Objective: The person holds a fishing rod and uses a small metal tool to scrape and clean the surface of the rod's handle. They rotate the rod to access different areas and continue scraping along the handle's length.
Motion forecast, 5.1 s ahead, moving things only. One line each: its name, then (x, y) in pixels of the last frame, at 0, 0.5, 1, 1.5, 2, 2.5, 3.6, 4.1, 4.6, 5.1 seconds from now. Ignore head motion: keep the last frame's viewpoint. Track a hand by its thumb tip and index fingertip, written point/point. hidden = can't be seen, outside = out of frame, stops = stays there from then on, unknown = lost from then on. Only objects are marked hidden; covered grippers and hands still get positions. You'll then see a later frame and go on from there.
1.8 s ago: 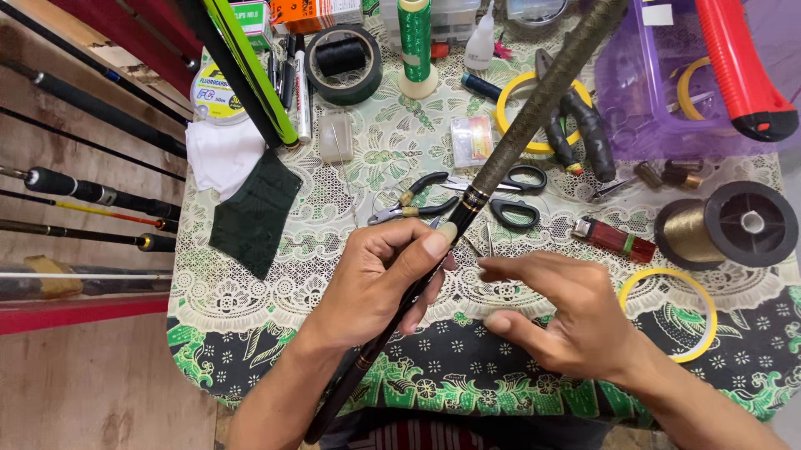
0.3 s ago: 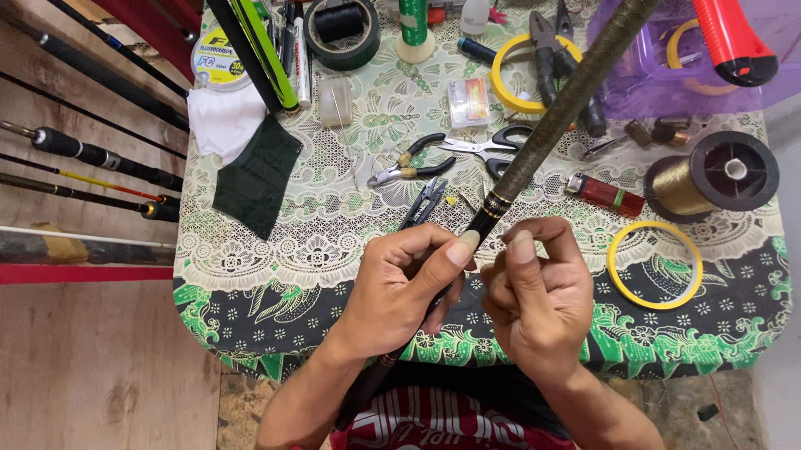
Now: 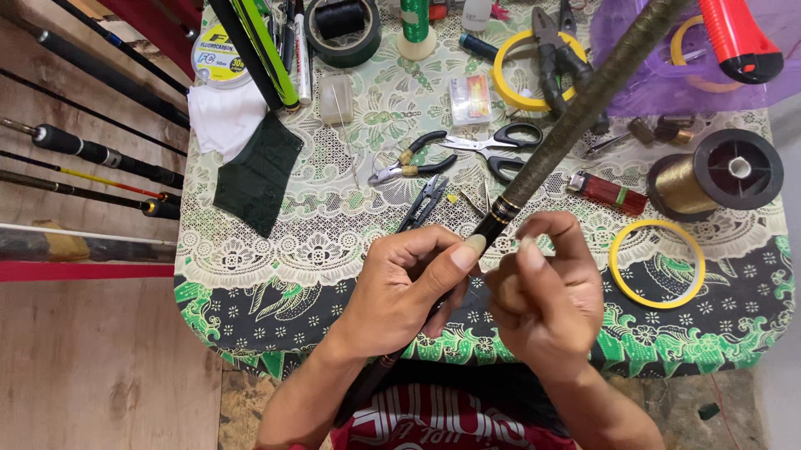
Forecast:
black and olive fishing rod: (504, 210) (494, 216) (498, 215) (511, 221) (500, 209) (501, 213) (505, 216) (516, 222) (523, 223) (526, 222)
left hand: (474, 251)/(471, 277) (461, 250)/(465, 289) (484, 302)/(470, 250) (487, 296)/(459, 258) (486, 276)/(475, 245) (488, 278)/(448, 253) (492, 297)/(457, 276) (491, 298)/(478, 272) (488, 293)/(477, 262) (499, 292)/(476, 258)
right hand: (529, 252)/(524, 245) (544, 279)/(556, 231) (547, 267)/(557, 228) (554, 267)/(565, 230) (557, 284)/(548, 224) (556, 288)/(558, 223) (555, 280)/(560, 229) (547, 282)/(553, 233) stops

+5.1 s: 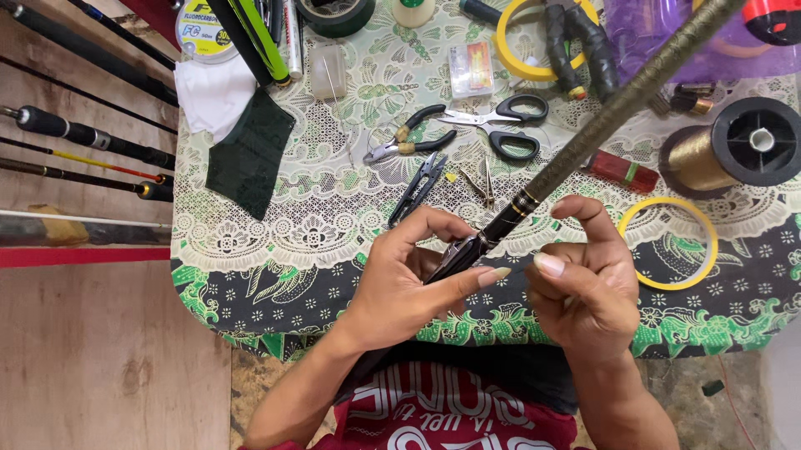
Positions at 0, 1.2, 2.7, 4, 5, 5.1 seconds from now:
black and olive fishing rod: (524, 202) (493, 220) (527, 218) (545, 226) (551, 242) (547, 242)
metal nail clipper: (481, 185) (481, 185) (522, 297) (544, 295) (534, 303) (533, 303)
left hand: (495, 276)/(471, 241) (466, 271)/(456, 243) (495, 253)/(453, 257) (510, 257)/(471, 253) (506, 278)/(477, 267) (503, 281)/(476, 263)
right hand: (551, 261)/(556, 217) (522, 264)/(505, 261) (508, 320)/(574, 302) (523, 319)/(593, 313) (516, 323)/(579, 333) (514, 325)/(576, 332)

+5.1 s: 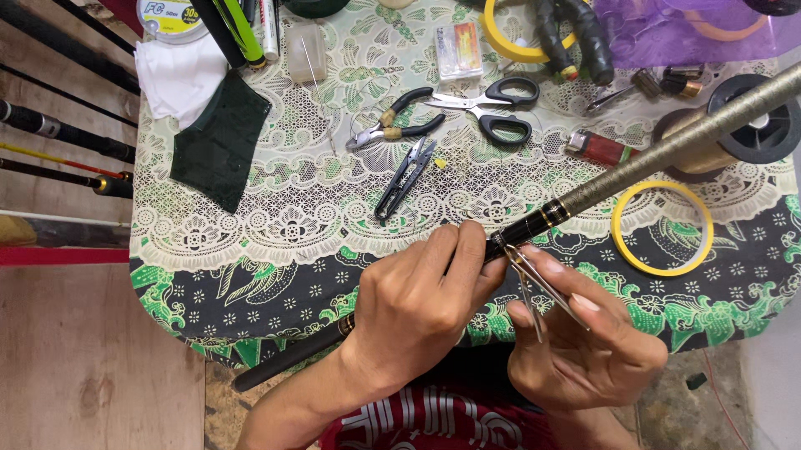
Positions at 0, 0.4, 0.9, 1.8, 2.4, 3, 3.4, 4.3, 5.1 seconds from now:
black and olive fishing rod: (553, 212) (552, 213) (531, 203) (439, 158) (352, 85) (378, 45) (482, 60) (426, 67) (415, 69)
metal nail clipper: (537, 284) (535, 284) (570, 276) (521, 183) stops
left hand: (506, 258)/(473, 242) (505, 256)/(472, 247) (498, 250)/(458, 242) (410, 226)/(401, 201) (347, 149)/(346, 196) (369, 116)/(370, 164) (446, 143)/(439, 184) (425, 136)/(419, 165) (422, 163)/(376, 145)
right hand: (516, 310)/(587, 313) (512, 309)/(583, 312) (545, 299)/(632, 299) (473, 244)/(426, 224) unknown

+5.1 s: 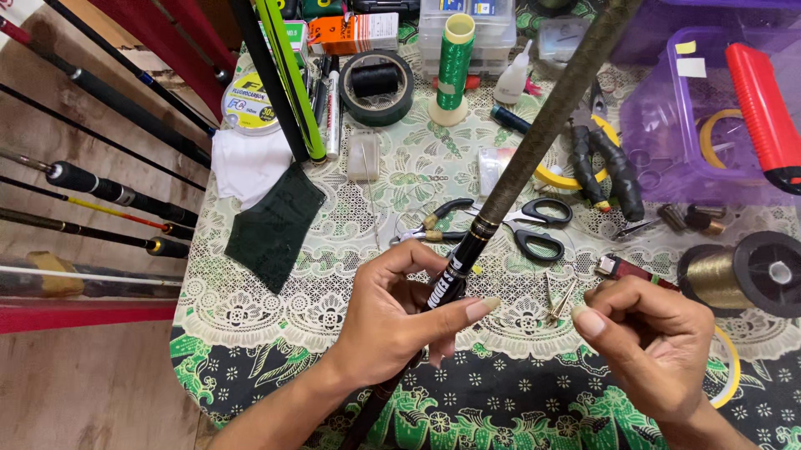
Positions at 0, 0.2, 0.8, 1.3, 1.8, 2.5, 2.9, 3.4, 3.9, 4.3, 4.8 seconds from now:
black and olive fishing rod: (483, 228) (488, 227) (504, 228) (506, 229) (510, 234) (527, 240) (522, 247) (539, 266) (546, 276) (540, 279) (535, 262)
left hand: (484, 312)/(441, 285) (480, 319)/(455, 295) (470, 309)/(488, 294) (472, 313)/(491, 295) (484, 333)/(461, 284) (462, 310)/(479, 313) (480, 335)/(463, 288) (480, 345)/(477, 309) (493, 357)/(498, 303) (492, 364)/(479, 313) (481, 339)/(493, 294)
right hand: (579, 316)/(597, 337) (579, 313)/(597, 334) (578, 310)/(596, 333) (585, 337)/(576, 338) (583, 329)/(583, 332) (585, 334)/(585, 338) (582, 361)/(582, 364) (582, 364)/(582, 360) (597, 360)/(599, 358) (605, 363)/(605, 366) (608, 374)/(608, 374)

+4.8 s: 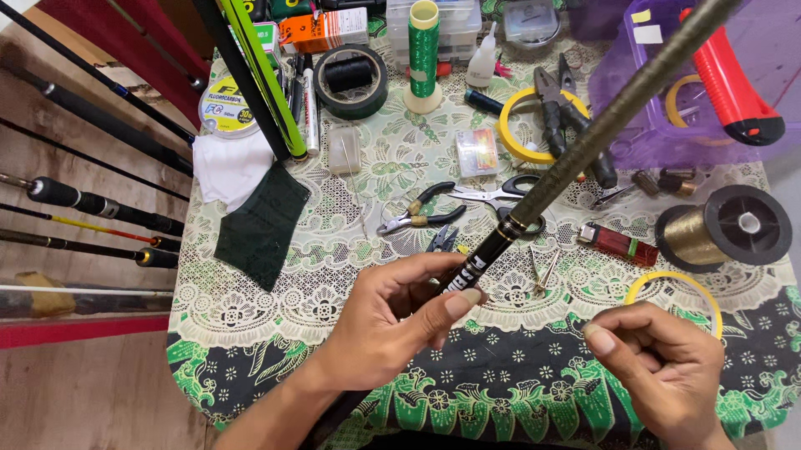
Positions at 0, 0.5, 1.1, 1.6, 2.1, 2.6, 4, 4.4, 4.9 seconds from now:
black and olive fishing rod: (511, 228) (511, 229) (518, 239) (519, 236) (503, 224) (495, 222) (516, 241) (507, 231) (516, 241)
left hand: (465, 304)/(475, 264) (485, 319)/(468, 274) (481, 321)/(468, 286) (482, 323)/(471, 289) (484, 314)/(476, 285) (481, 315)/(445, 281) (488, 322)/(475, 280) (480, 305)/(447, 270) (488, 319)/(456, 285)
right hand: (594, 333)/(594, 334) (598, 336)/(599, 337) (611, 338)/(614, 334) (609, 332)/(615, 329) (611, 319)/(617, 319) (612, 321)/(615, 320) (607, 331)/(611, 333) (610, 340)/(613, 338) (610, 342)/(613, 337)

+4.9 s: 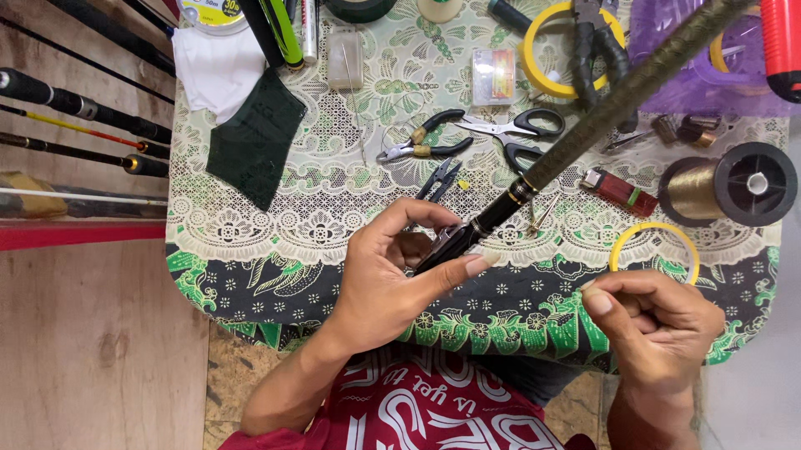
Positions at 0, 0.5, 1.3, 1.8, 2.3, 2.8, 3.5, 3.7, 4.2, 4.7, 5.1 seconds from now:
black and olive fishing rod: (522, 190) (530, 204) (548, 221) (550, 223) (549, 230) (538, 229) (533, 225) (533, 220) (547, 227) (534, 215) (543, 230)
left hand: (482, 264)/(455, 228) (487, 278)/(493, 251) (509, 309)/(492, 262) (493, 299)/(487, 268) (500, 311)/(482, 268) (498, 310)/(493, 264) (496, 309)/(486, 276) (503, 308)/(478, 265) (489, 300)/(492, 285) (498, 290)/(473, 255) (498, 303)/(477, 270)
right hand: (592, 289)/(596, 285) (583, 288)/(588, 284) (578, 294)/(581, 292) (582, 296)/(585, 292) (581, 300)/(584, 297) (582, 302)/(585, 300) (582, 300)/(584, 300) (583, 299)/(585, 297) (581, 297)/(583, 297) (580, 306)/(580, 305) (578, 303)/(580, 301)

